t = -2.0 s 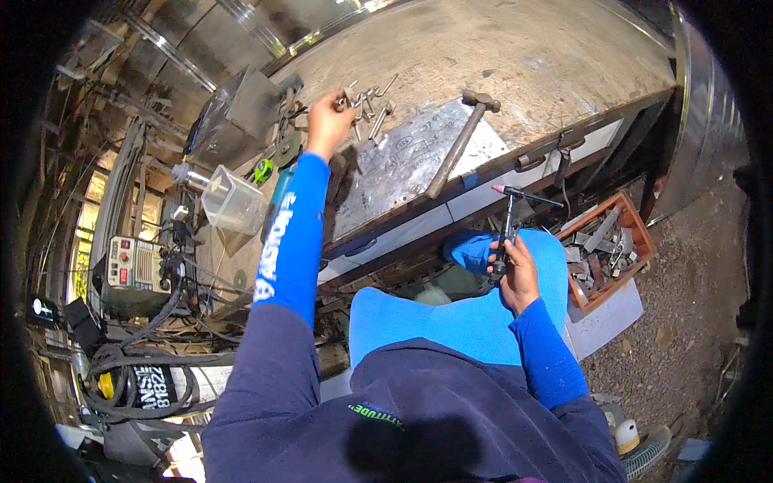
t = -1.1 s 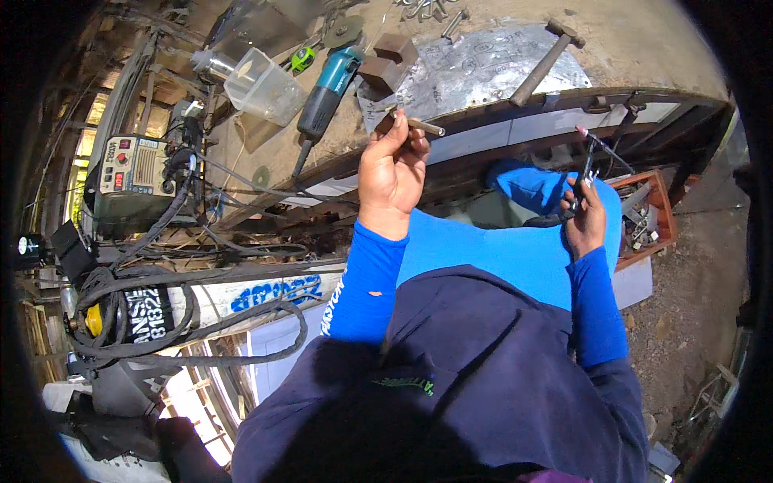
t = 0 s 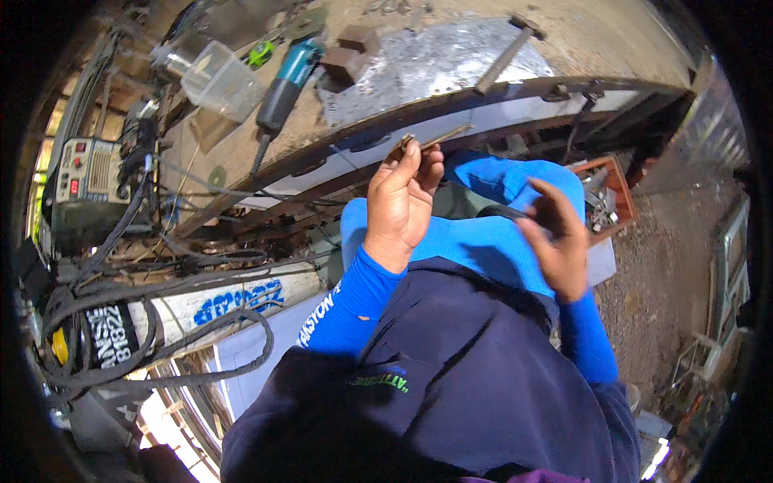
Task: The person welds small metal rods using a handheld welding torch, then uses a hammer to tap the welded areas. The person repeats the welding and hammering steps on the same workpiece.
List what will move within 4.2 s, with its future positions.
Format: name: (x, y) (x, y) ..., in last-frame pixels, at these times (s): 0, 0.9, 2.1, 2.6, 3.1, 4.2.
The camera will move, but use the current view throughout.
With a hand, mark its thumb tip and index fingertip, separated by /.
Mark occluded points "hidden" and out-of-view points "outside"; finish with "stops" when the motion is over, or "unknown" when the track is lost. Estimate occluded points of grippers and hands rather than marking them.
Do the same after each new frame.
ball-peen hammer: (506, 56) (506, 56) (446, 24) (410, 26) (407, 3) (425, 10)
small metal rod workpiece: (432, 140) (389, 72) (413, 72) stops
left hand: (405, 146)/(413, 141) (395, 80)/(393, 72) (416, 88)/(412, 82) stops
right hand: (517, 222)/(531, 182) (391, 71)/(392, 70) (512, 67)/(485, 21) (485, 66)/(433, 18) (479, 61)/(428, 18) (486, 66)/(440, 24)

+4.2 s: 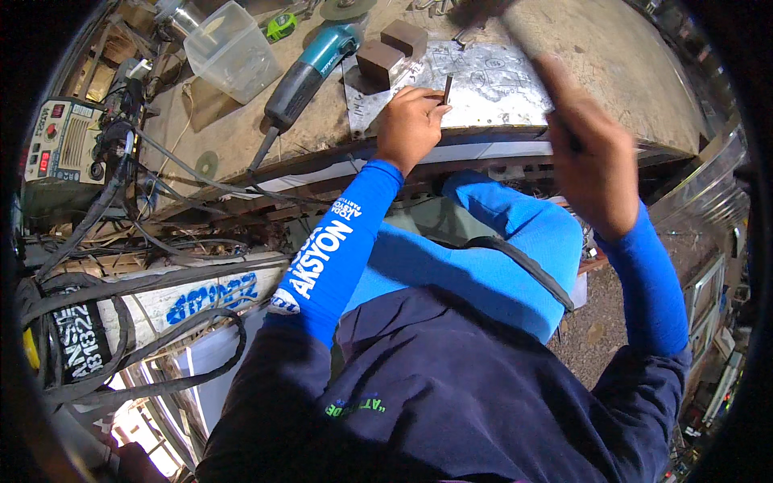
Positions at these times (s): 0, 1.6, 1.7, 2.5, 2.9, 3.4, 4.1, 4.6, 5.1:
black welding torch with pink nozzle: hidden hidden hidden (561, 303) (561, 303) (561, 303) (561, 303) (552, 317) (618, 241)
ball-peen hammer: (531, 58) (568, 144) (567, 146) (574, 88) stops
small metal rod workpiece: (446, 93) (442, 110) (442, 108) (420, 106) (342, 24) (345, 31) (403, 115) (418, 113) (416, 116)
left hand: (445, 109)/(442, 104) (439, 117)/(436, 107) (438, 118)/(435, 107) (423, 115)/(424, 106) (364, 40)/(349, 41) (360, 52)/(350, 51) (393, 127)/(407, 113) (387, 119)/(405, 111) (373, 123)/(408, 112)
right hand: (550, 124)/(523, 68) (552, 143)/(557, 113) (552, 137)/(555, 115) (424, 258)/(421, 246) (431, 225)/(429, 220) (425, 233)/(425, 223) (458, 246)/(458, 227) (563, 313)/(546, 325) (603, 248)/(601, 232)

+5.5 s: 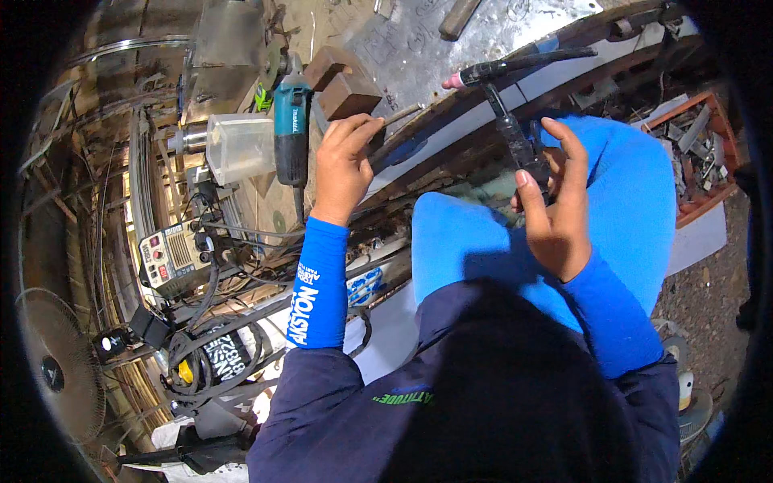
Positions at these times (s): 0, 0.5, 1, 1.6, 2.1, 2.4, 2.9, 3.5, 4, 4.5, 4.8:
black welding torch with pink nozzle: (510, 127) (541, 113) (487, 128) (480, 128) (481, 129) (480, 132) (486, 129) (482, 119) (483, 112) stops
left hand: (359, 150)/(381, 120) (366, 143)/(381, 123) stops
right hand: (526, 174)/(547, 118) (547, 160)/(580, 107) (509, 167)/(515, 126) (504, 160)/(509, 120) (505, 164)/(507, 123) (503, 170)/(503, 124) (509, 166)/(514, 123) (511, 155)/(508, 103) (515, 145)/(506, 93) (513, 146)/(502, 93) (518, 146)/(510, 94)

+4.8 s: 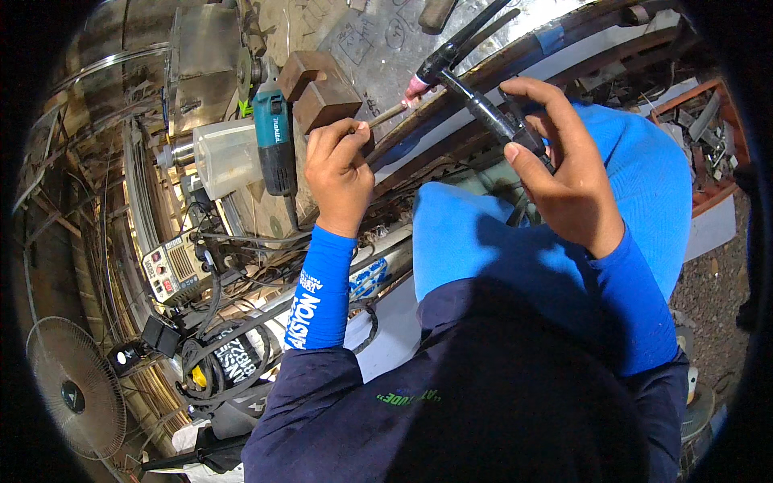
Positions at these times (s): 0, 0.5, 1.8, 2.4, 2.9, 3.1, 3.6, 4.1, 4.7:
black welding torch with pink nozzle: (482, 109) (475, 115) (469, 119) (466, 121) (473, 114) (478, 112) (497, 111) (496, 111) (490, 113)
small metal rod workpiece: (384, 116) (382, 117) (385, 116) (385, 117) (385, 117) (386, 117) (386, 117) (378, 114) (377, 131)
left hand: (354, 146)/(367, 130) (353, 146)/(366, 131) (353, 143)/(366, 130) (354, 142)/(365, 130) (353, 145)/(366, 130) (353, 143)/(366, 130) (359, 160)/(371, 129) (347, 155)/(360, 118) (354, 147)/(353, 132)
right hand: (517, 152)/(507, 92) (511, 153)/(503, 93) (516, 161)/(496, 107) (512, 165)/(491, 113) (517, 159)/(500, 103) (519, 158)/(506, 102) (528, 162)/(524, 99) (527, 157)/(526, 100) (523, 163)/(520, 104)

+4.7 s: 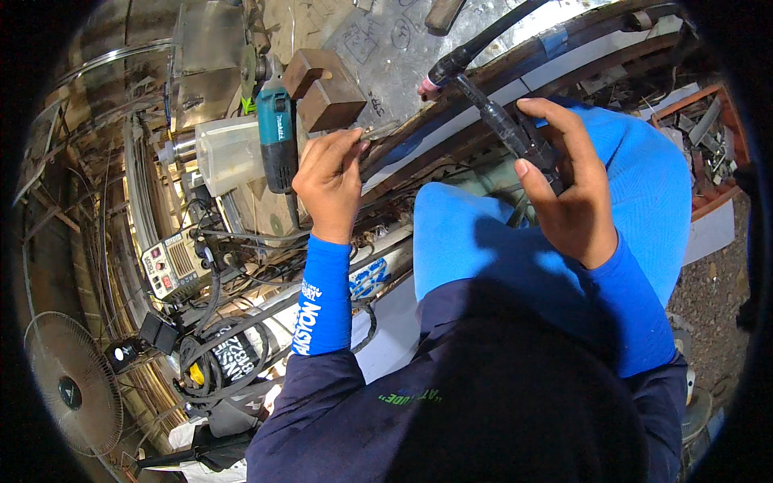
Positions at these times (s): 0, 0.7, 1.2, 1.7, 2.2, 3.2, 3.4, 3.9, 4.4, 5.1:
black welding torch with pink nozzle: (494, 115) (468, 134) (466, 135) (467, 136) (482, 125) (467, 136) (465, 136) (482, 136) (440, 110) (442, 130)
small metal rod workpiece: (380, 130) (381, 131) (381, 130) (380, 131) (381, 129) (381, 130) (380, 130) (383, 129) (390, 123) (397, 120)
left hand: (357, 145)/(357, 131) (358, 146)/(360, 127) (361, 145)/(361, 131) (361, 145)/(361, 130) (363, 144)/(360, 130) (363, 143)/(361, 131) (362, 144)/(359, 129) (364, 144)/(362, 130) (369, 140)/(366, 124) (374, 138)/(370, 124)
right hand: (525, 164)/(523, 106) (517, 180)/(500, 125) (516, 183)/(496, 127) (512, 185)/(495, 130) (526, 177)/(515, 115) (516, 185)/(496, 134) (515, 185)/(494, 134) (519, 180)/(511, 119) (517, 161)/(459, 96) (537, 189)/(463, 129)

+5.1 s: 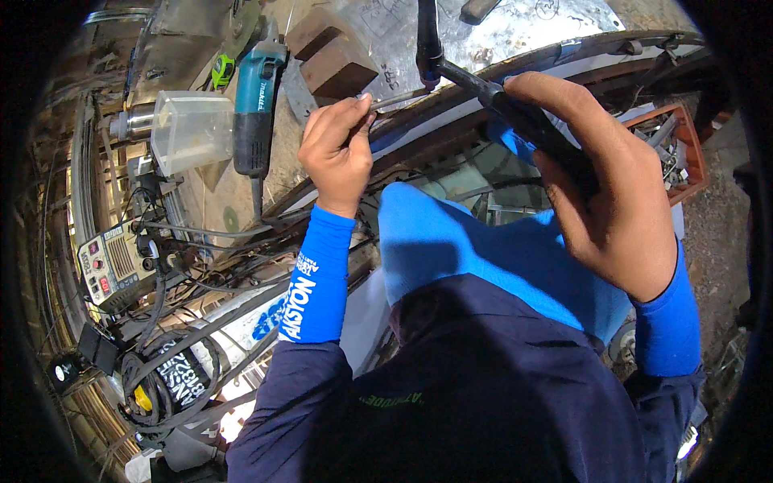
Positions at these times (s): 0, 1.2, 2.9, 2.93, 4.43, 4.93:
black welding torch with pink nozzle: (490, 95) (500, 95) (487, 77) (491, 75) hidden hidden
ball-peen hammer: (481, 8) (481, 8) (481, 8) (481, 8) outside outside
small metal rod workpiece: (396, 100) (398, 99) (394, 102) (395, 102) (302, 102) (313, 84)
left hand: (366, 117)/(369, 99) (368, 115)/(370, 98) (365, 120)/(368, 103) (364, 121)/(367, 104) (286, 121)/(285, 112) (294, 107)/(295, 91)
right hand: (568, 160)/(522, 93) (565, 160)/(526, 93) (567, 133)/(516, 67) (568, 135)/(519, 65) outside (528, 0)/outside

